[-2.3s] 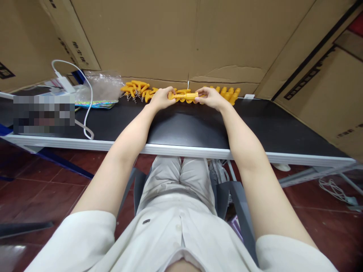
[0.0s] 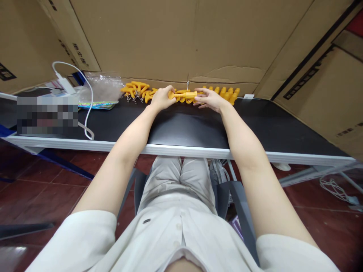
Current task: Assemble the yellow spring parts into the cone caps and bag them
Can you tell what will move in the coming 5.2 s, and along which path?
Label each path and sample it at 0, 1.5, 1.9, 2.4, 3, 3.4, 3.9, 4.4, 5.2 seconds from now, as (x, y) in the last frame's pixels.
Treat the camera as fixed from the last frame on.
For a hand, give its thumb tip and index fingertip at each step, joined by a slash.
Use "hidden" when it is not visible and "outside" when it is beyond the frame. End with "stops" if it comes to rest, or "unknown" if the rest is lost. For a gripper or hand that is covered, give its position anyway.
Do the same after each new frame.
yellow T-handle corkscrew: (177, 95) (178, 94) (178, 95) (179, 91) (194, 84) hidden hidden hidden hidden
yellow cone cap: (191, 95) (191, 95) (192, 95) (193, 91) (203, 88) (200, 93) stops
left hand: (173, 99)/(174, 94) (175, 100)/(175, 92) (175, 100)/(175, 92) (179, 99)/(179, 83) (174, 99)/(178, 95) (173, 98)/(176, 94) (119, 84)/(92, 77) (88, 80)/(61, 82) unknown
right hand: (191, 98)/(192, 91) (195, 91)/(195, 96) (193, 91)/(193, 97) (195, 84)/(196, 89) (199, 92)/(198, 82) (198, 101)/(197, 87) (200, 101)/(200, 84) (203, 97)/(205, 83) (216, 92)/(216, 83)

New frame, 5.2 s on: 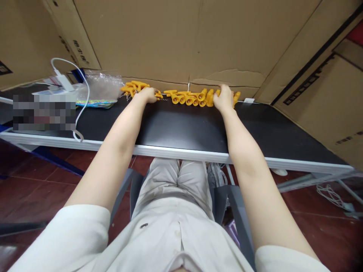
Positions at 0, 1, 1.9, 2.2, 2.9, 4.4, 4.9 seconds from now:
yellow T-handle corkscrew: hidden (154, 87) (164, 90) (167, 95) (174, 100) stops
yellow cone cap: hidden (224, 94) (210, 106) (206, 105) (195, 102) (192, 99) (191, 99)
right hand: (216, 94)/(216, 86) (222, 94)/(219, 88) (206, 106)/(206, 102) unknown

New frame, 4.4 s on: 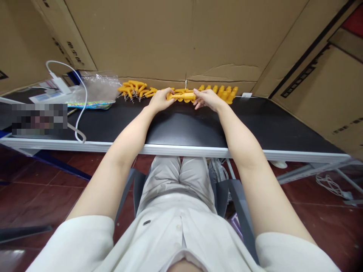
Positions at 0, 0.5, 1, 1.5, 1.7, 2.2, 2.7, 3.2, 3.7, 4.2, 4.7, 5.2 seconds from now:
yellow T-handle corkscrew: (174, 96) (174, 96) (174, 96) (174, 96) (174, 95) (174, 96) (175, 95) (175, 96) (175, 96) (175, 96) (185, 75) (183, 89)
yellow cone cap: (189, 96) (189, 96) (189, 96) (189, 95) (189, 95) (189, 96) (189, 95) (189, 96) (189, 96) (189, 96) (198, 74) (192, 92)
left hand: (172, 100)/(173, 96) (172, 100)/(173, 96) (173, 100)/(172, 96) (174, 100)/(172, 96) (174, 100)/(173, 96) (174, 100)/(174, 96) (174, 100)/(173, 96) (175, 100)/(174, 96) (174, 101)/(173, 96) (175, 101)/(174, 96) (173, 97)/(171, 84) (170, 99)/(173, 92)
right hand: (188, 88)/(191, 97) (190, 101)/(190, 94) (187, 91)/(192, 98) (188, 98)/(191, 94) (188, 95)/(191, 96) (190, 82)/(189, 98) (186, 94)/(190, 97) (189, 85)/(190, 99) (191, 87)/(191, 95) (189, 92)/(192, 95) (186, 77)/(192, 68) (193, 91)/(194, 79)

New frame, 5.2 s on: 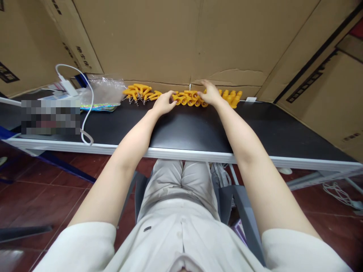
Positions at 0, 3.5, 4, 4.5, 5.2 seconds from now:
clear plastic bag with colorful header: (104, 93) (104, 93) (104, 93) (110, 76) (120, 45)
left hand: (174, 103)/(177, 96) (142, 96)/(141, 94) unknown
right hand: (197, 95)/(198, 83) (209, 106)/(212, 104) (214, 103)/(215, 99) (214, 103)/(212, 103) (213, 98)/(212, 93)

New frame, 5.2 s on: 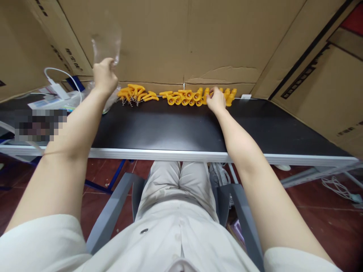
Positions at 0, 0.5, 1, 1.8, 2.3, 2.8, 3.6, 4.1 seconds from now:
yellow T-handle corkscrew: (189, 91) (191, 92) (194, 92) (167, 104) (159, 112) (156, 112) (144, 113) (142, 114)
yellow cone cap: (197, 95) (197, 97) (208, 88) (181, 99) (174, 111) (171, 111) (158, 113) (157, 112)
clear plastic bag with colorful header: (107, 45) (151, 98) (147, 100) (147, 107) (156, 109) (153, 108) (162, 108) (164, 108)
left hand: (111, 72)/(114, 63) (138, 110)/(146, 113) (161, 100)/(158, 101) (160, 107)/(161, 108) (170, 103)/(169, 106) (134, 104)/(138, 103) (147, 110)/(146, 100) (141, 112)/(148, 103)
right hand: (207, 96)/(206, 92) (195, 100)/(195, 93) (209, 90)/(206, 84) (178, 103)/(182, 97) (174, 117)/(172, 111) (169, 115)/(169, 113) (165, 118)/(166, 112) (186, 103)/(186, 97)

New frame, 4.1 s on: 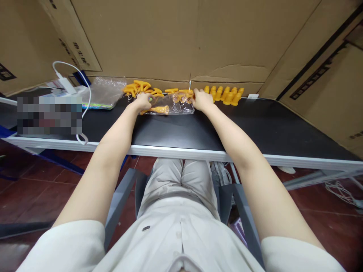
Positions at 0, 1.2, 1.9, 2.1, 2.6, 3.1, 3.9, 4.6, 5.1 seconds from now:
yellow T-handle corkscrew: (184, 91) (172, 102) (161, 106) (160, 105) (160, 104) (159, 103) stops
yellow cone cap: (193, 94) (187, 96) (174, 105) (172, 103) (172, 104) (171, 102) stops
yellow corkscrew with cone cap: (205, 100) (205, 100) (205, 100) (205, 100) (205, 100) (205, 100) (204, 96) (209, 73) (204, 102)
left hand: (146, 109)/(153, 100) (149, 111)/(158, 102) (155, 107)/(164, 99) (156, 107)/(163, 101) (153, 110)/(163, 102) unknown
right hand: (191, 101)/(192, 95) (185, 105)/(188, 93) (175, 110)/(173, 105) (177, 110)/(174, 101) (177, 108)/(173, 105) (174, 107)/(170, 104) (202, 96)/(201, 92) (213, 74)/(215, 62) (190, 105)/(193, 97)

